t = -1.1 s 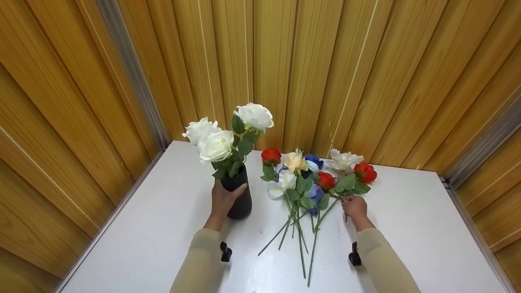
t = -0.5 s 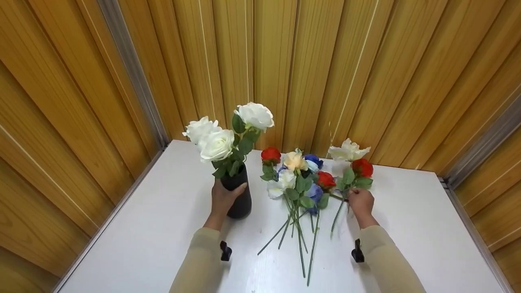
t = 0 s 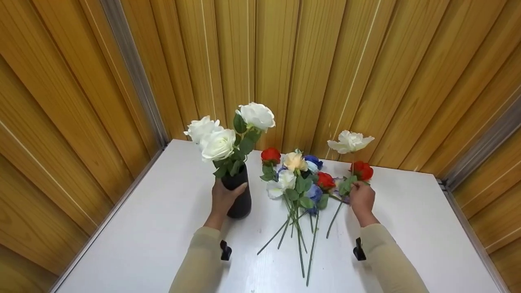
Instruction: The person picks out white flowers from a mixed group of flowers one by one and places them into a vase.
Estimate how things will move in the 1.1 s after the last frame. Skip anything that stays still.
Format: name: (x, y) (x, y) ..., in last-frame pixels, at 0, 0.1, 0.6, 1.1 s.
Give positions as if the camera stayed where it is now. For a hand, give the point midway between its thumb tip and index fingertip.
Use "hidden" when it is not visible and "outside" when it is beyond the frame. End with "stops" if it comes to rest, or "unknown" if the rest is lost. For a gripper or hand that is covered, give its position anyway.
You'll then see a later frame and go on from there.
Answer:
white ruffled iris flower: (350, 142) (349, 139) (357, 105) hidden
right hand: (358, 186) (357, 183) (350, 158) unknown

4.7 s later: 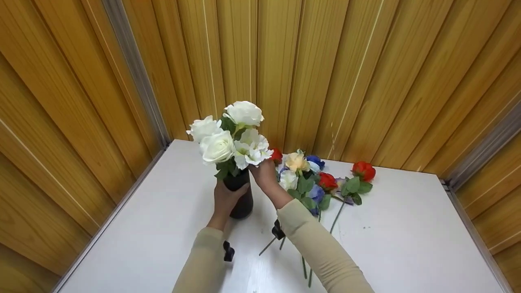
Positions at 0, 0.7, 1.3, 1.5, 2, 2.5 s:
white ruffled iris flower: (287, 181) (287, 181) (287, 181) (287, 181) (285, 176) (299, 157)

